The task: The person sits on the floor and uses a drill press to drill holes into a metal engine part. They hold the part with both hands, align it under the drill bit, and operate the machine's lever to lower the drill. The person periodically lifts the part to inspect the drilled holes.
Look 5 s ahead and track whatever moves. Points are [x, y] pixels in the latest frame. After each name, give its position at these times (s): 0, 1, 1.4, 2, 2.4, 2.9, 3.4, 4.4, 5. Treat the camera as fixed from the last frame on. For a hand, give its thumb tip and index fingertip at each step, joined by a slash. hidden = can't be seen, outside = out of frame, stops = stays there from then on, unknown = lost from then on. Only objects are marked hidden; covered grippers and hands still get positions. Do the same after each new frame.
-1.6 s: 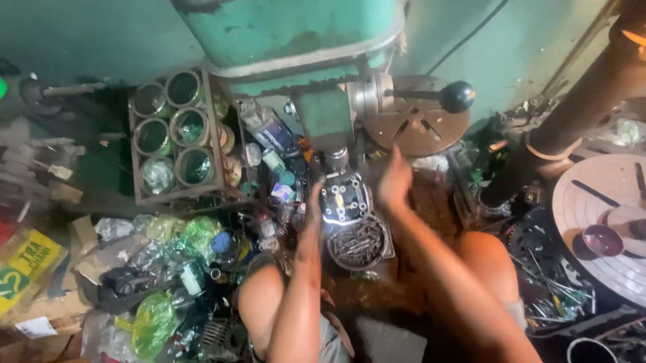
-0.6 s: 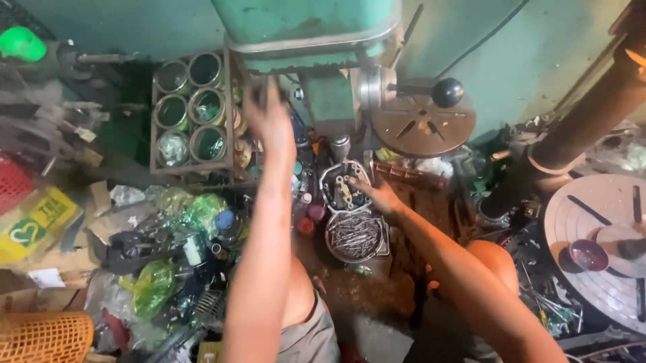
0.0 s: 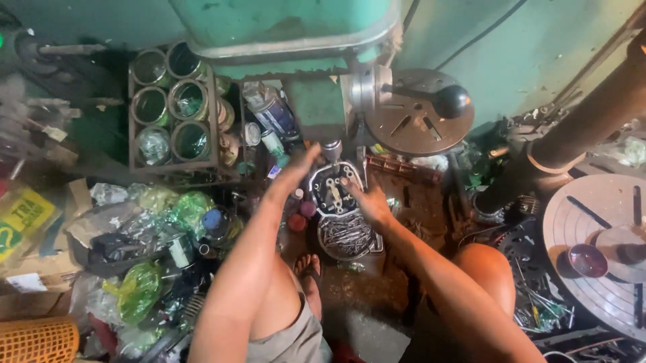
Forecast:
left hand: [325, 142]/[325, 157] [337, 143]/[328, 150] [333, 143]/[329, 152] [335, 140]/[328, 148] [331, 141]/[329, 151] [330, 143]/[327, 150] [333, 162]/[334, 175] [318, 161]/[322, 174] [321, 160]/[320, 176]
right hand: [337, 178]/[362, 175] [343, 167]/[358, 166] [336, 164]/[355, 163] [341, 165]/[358, 168] [338, 166]/[357, 169] [340, 171]/[358, 178] [340, 165]/[355, 171] [348, 164]/[370, 159] [346, 164]/[366, 158]

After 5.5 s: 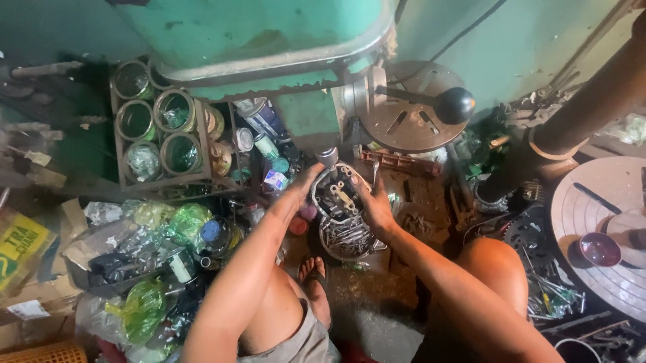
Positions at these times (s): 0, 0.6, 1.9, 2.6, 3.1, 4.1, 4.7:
left hand: [318, 161]/[318, 175] [316, 166]/[315, 181] [322, 160]/[323, 173] [324, 161]/[329, 175] [314, 165]/[315, 180] [330, 162]/[331, 177] [319, 162]/[324, 179]

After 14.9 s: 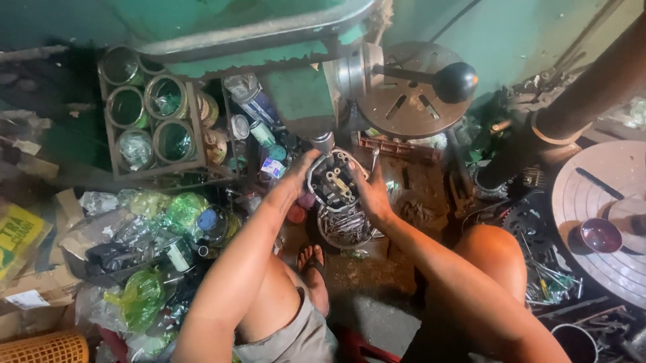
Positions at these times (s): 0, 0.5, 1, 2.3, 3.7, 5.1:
left hand: [313, 152]/[317, 166] [320, 144]/[318, 159] [313, 148]/[315, 162] [311, 150]/[316, 166] [323, 145]/[325, 156] [243, 53]/[237, 30]
right hand: [346, 157]/[371, 153] [338, 155]/[364, 157] [345, 159]/[367, 155] [342, 154]/[363, 152] [348, 158]/[367, 156] [348, 172]/[359, 165]

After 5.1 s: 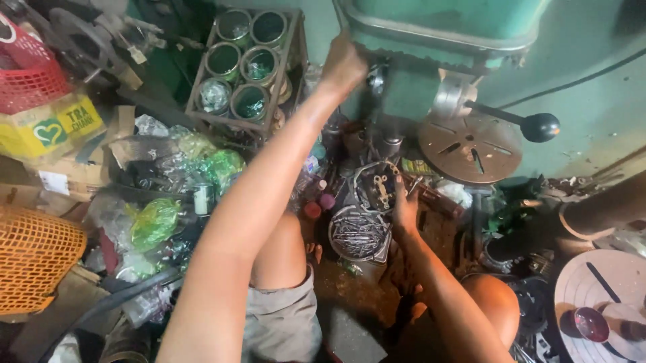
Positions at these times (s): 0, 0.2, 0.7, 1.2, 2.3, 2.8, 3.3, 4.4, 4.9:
metal engine cylinder head: [378, 187] [378, 187] [376, 188] [383, 186] [382, 184] [375, 185] [378, 207] [397, 205] [384, 199]
thin metal rod tool: [415, 186] [414, 187] [436, 184] [480, 155] [398, 215] [412, 220] [425, 224] hidden hidden
left hand: [364, 53]/[368, 34] [352, 52]/[346, 45] [356, 165]/[356, 172] [359, 171]/[370, 184] [363, 183]/[365, 176] [370, 175]/[366, 180] [365, 186]/[363, 193] [389, 198]/[386, 203] [370, 178]/[370, 184]
right hand: [401, 178]/[405, 180] [398, 174]/[413, 186] [412, 187]/[416, 197] [491, 157]/[478, 172] [403, 208]/[381, 206] [392, 185]/[377, 195] [407, 201]/[405, 206] [414, 199]/[400, 204] [384, 212]/[380, 225]

